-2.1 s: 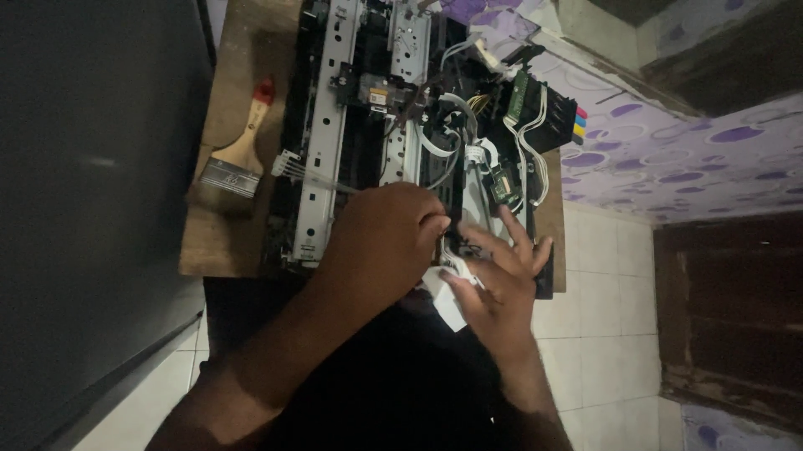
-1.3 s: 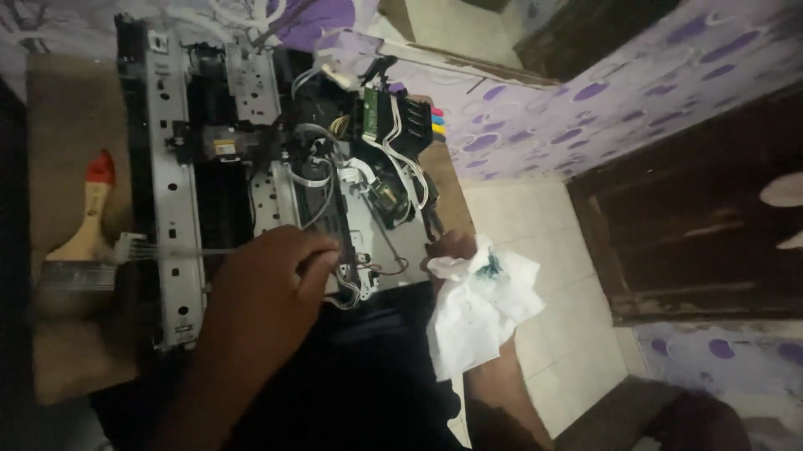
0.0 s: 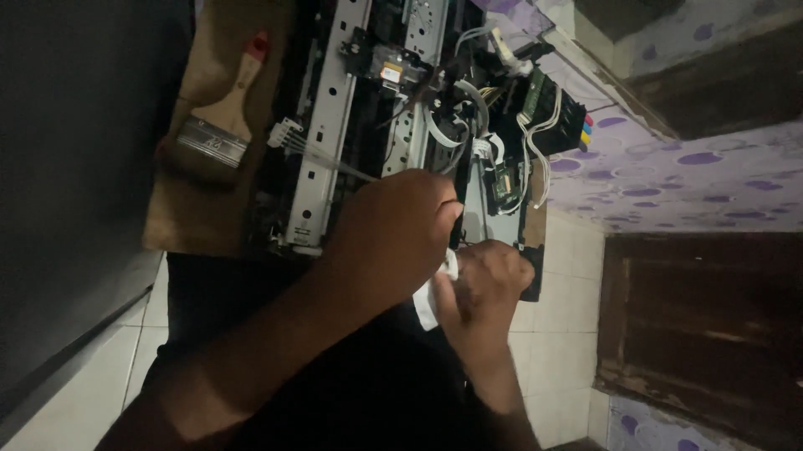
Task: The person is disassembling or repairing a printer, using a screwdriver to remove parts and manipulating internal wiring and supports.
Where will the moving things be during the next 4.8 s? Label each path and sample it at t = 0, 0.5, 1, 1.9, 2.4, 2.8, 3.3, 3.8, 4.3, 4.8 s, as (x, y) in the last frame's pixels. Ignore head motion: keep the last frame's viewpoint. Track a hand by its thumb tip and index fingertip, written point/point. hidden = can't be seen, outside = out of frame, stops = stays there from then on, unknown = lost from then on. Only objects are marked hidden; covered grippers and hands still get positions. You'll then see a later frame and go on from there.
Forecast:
ink-stained white tissue: (433, 294) (429, 299) (425, 300) (516, 274) (487, 286) (424, 274) (423, 281) (517, 279) (429, 284) (431, 272)
wire bundle with white connector: hidden hidden hidden (444, 265) (428, 277) (421, 303) (418, 302) (425, 282) hidden hidden
left hand: (449, 215)/(436, 224) (451, 222)/(437, 232) (448, 221)/(435, 235) (440, 266)/(427, 261) (403, 310)/(398, 302) (401, 336)/(396, 330) (387, 340)/(394, 322) (392, 324)/(396, 316) (410, 294)/(413, 286) (422, 263)/(416, 262)
right hand: (433, 276)/(449, 260) (435, 283)/(442, 263) (437, 287)/(437, 266) (534, 277)/(560, 262) (509, 287)/(515, 267) (431, 294)/(425, 255) (423, 287)/(422, 260) (524, 275)/(523, 247) (431, 283)/(429, 265) (431, 268)/(442, 260)

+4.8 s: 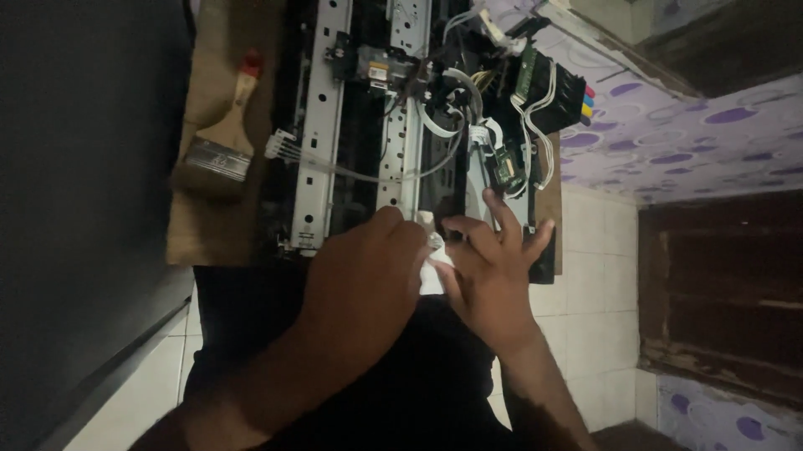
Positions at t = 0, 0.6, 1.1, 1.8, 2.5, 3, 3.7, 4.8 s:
ink-stained white tissue: (433, 263) (427, 262) (428, 261) (476, 298) (649, 279) (542, 278) (585, 295) (614, 329)
wire bundle with white connector: hidden hidden hidden (443, 260) (442, 262) (432, 254) (450, 244) (459, 237)
left hand: (419, 255)/(413, 254) (411, 246)/(402, 245) (418, 241)/(408, 237) (429, 268)/(420, 264) (426, 268)/(420, 260) (413, 249)/(399, 253) (437, 228)/(418, 222) (554, 353)/(557, 298)
right hand: (433, 259)/(443, 249) (432, 259)/(434, 248) (430, 262)/(433, 255) (479, 274)/(471, 269) (660, 279)/(660, 259) (556, 272)/(548, 256) (588, 275)/(581, 249) (640, 310)/(624, 259)

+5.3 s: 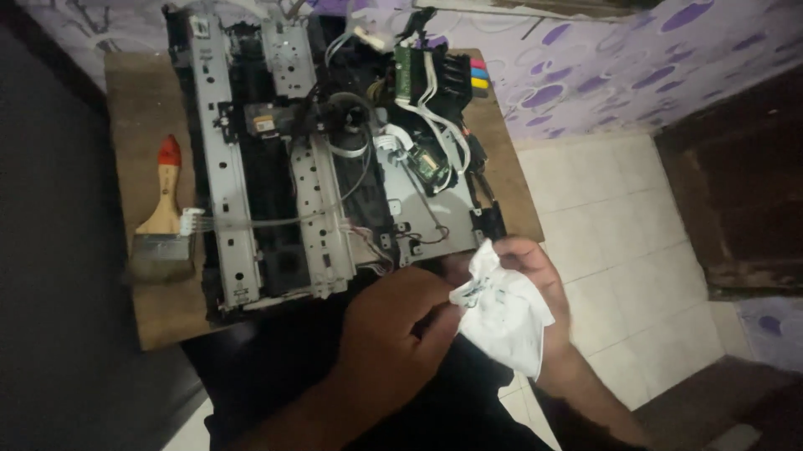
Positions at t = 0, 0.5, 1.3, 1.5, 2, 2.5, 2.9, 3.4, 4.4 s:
ink-stained white tissue: (502, 311) (480, 313) (488, 321) (495, 335) (471, 343) (548, 286) (535, 235) (525, 219) (463, 320)
left hand: (455, 317)/(455, 302) (465, 331)/(455, 300) (461, 334)/(489, 299) (446, 366)/(495, 326) (453, 335)/(468, 321) (309, 390)/(309, 363) (250, 346)/(208, 315) (230, 327)/(200, 307) (246, 380)/(229, 368)
right hand: (517, 283)/(496, 251) (494, 320)/(489, 285) (494, 343)/(472, 276) (509, 350)/(493, 307) (451, 375)/(454, 309) (565, 287)/(564, 273) (526, 241)/(518, 230) (516, 223)/(514, 213) (460, 326)/(459, 312)

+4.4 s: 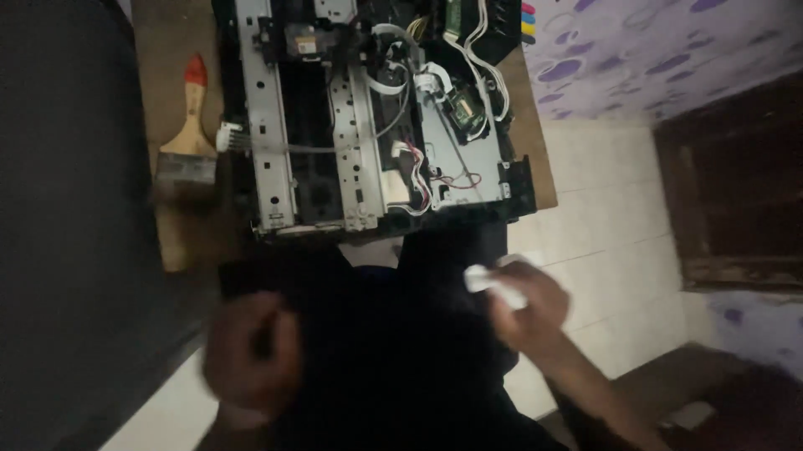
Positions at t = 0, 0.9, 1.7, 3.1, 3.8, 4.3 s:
ink-stained white tissue: (497, 282) (430, 315) (423, 312) (417, 318) (389, 311) (396, 308)
wire bundle with white connector: (418, 179) (418, 179) (418, 179) (391, 269) (379, 275) (413, 297)
left hand: (283, 319)/(270, 304) (426, 326)/(424, 310) (390, 311)/(393, 312) (394, 315)/(393, 307) (381, 314)/(388, 308) (380, 291)/(384, 289)
right hand: (491, 289)/(496, 273) (433, 324)/(431, 311) (426, 259)/(447, 217) (418, 263)/(414, 255) (384, 329)/(378, 316) (391, 304)/(401, 300)

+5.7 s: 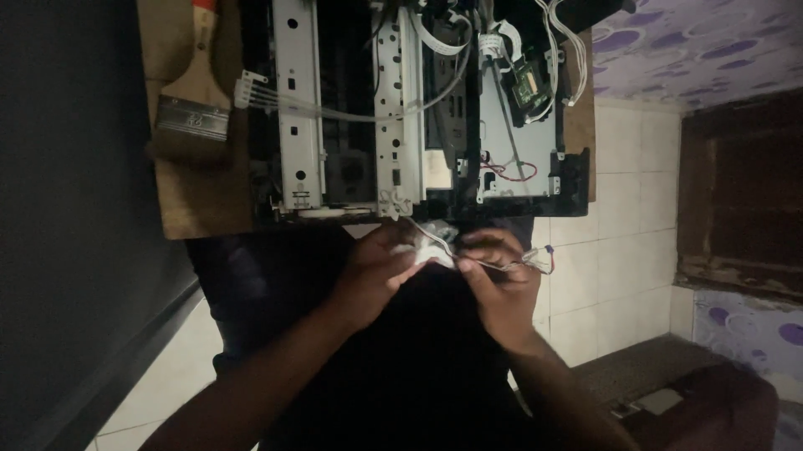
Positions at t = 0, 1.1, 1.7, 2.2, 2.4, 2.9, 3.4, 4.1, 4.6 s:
ink-stained white tissue: (430, 247) (420, 246) (430, 261) (435, 269) (437, 270) (428, 262) (430, 264) (447, 280) (454, 290)
wire bundle with white connector: (474, 261) (459, 273) (459, 309) (399, 304) (431, 311) (421, 304) (450, 313) (450, 320) (465, 296)
left hand: (424, 248)/(415, 234) (420, 239)/(413, 266) (426, 242)/(425, 262) (432, 249)/(426, 250) (435, 246)/(418, 262) (439, 251)/(424, 258) (433, 241)/(429, 244) (450, 266)/(437, 274) (458, 289)/(432, 293)
right hand: (456, 261)/(463, 260) (435, 279)/(445, 274) (431, 322)/(446, 251) (444, 303)/(440, 250) (478, 254)/(456, 253) (433, 274)/(426, 261) (436, 274)/(433, 263) (469, 259)/(464, 285) (479, 268)/(453, 272)

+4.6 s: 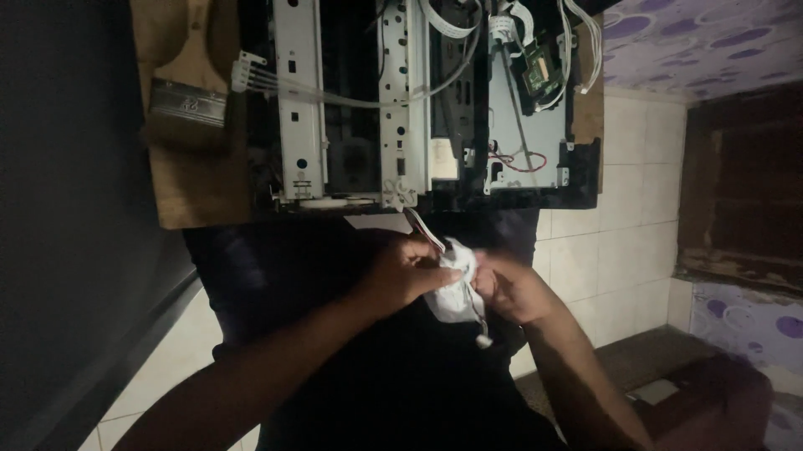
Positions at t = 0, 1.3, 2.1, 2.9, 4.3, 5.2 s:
ink-stained white tissue: (454, 282) (454, 262) (439, 254) (464, 294) (446, 251) (438, 258)
wire bundle with white connector: (465, 288) (457, 293) (445, 304) (449, 269) (465, 292) (472, 298)
left hand: (458, 281)/(432, 285) (425, 253)/(417, 255) (433, 234)/(435, 237) (461, 284)/(446, 288) (413, 236)/(418, 236) (420, 247)/(415, 251)
right hand: (480, 259)/(454, 264) (486, 256)/(479, 270) (458, 259)/(450, 248) (490, 245)/(475, 238) (498, 321)/(491, 336) (495, 312)/(481, 318)

